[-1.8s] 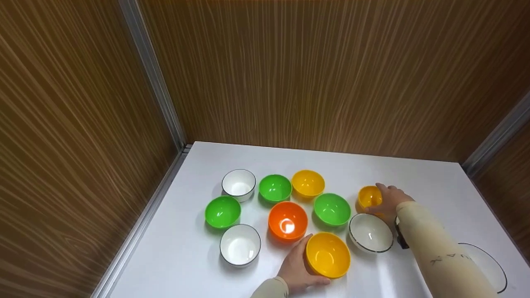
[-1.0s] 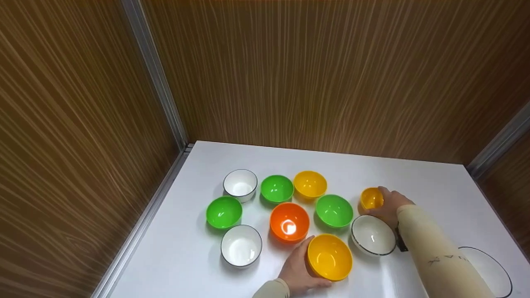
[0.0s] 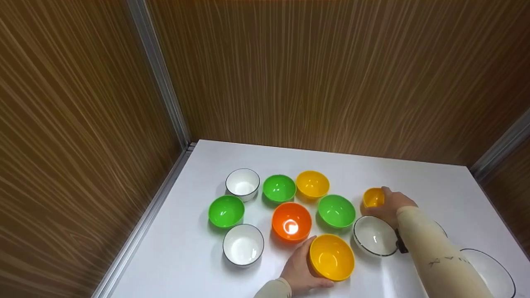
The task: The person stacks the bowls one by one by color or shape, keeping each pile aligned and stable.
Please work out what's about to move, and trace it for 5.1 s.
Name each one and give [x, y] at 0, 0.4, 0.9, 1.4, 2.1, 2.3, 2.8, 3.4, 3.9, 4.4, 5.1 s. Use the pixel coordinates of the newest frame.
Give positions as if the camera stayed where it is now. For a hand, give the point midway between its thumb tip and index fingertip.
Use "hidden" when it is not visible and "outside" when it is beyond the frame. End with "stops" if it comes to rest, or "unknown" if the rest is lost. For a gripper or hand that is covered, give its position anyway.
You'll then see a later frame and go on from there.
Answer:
yellow plastic bowl: [332, 257] [332, 257] [331, 258] [331, 257] [332, 259] [332, 261] [331, 267] [328, 270] stops
yellow plastic bowl: [374, 199] [375, 195] [374, 194] [359, 203] [339, 222] [337, 227] [332, 243] [332, 252] [331, 255] stops
right hand: [377, 199] [378, 194] [377, 191] [360, 201] [340, 221] [338, 226] [334, 240] [332, 250] [331, 253] stops

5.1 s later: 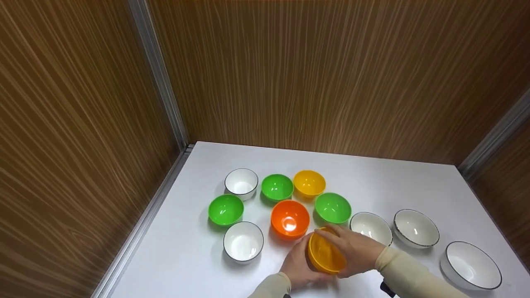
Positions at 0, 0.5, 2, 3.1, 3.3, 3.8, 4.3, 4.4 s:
right hand: [329, 251] [328, 222] [318, 193] [319, 193] [319, 193] [320, 192] [325, 189] [326, 189]

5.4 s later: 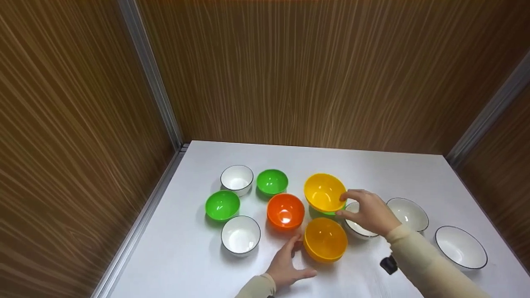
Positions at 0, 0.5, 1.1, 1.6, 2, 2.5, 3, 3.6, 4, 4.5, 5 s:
yellow plastic bowl: hidden [328, 220] [328, 236] stops

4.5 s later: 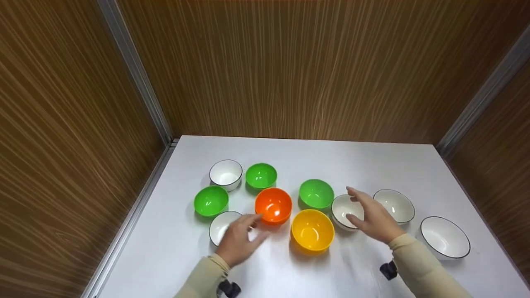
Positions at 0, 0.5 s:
left hand: [272, 221] [221, 195]
right hand: [350, 201] [336, 191]

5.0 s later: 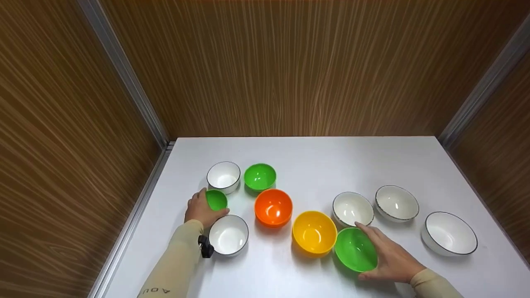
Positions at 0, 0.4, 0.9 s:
green plastic bowl: [215, 200] [212, 198] [229, 191]
left hand: [221, 196] [219, 193] [234, 187]
right hand: [362, 248] [361, 242] [363, 235]

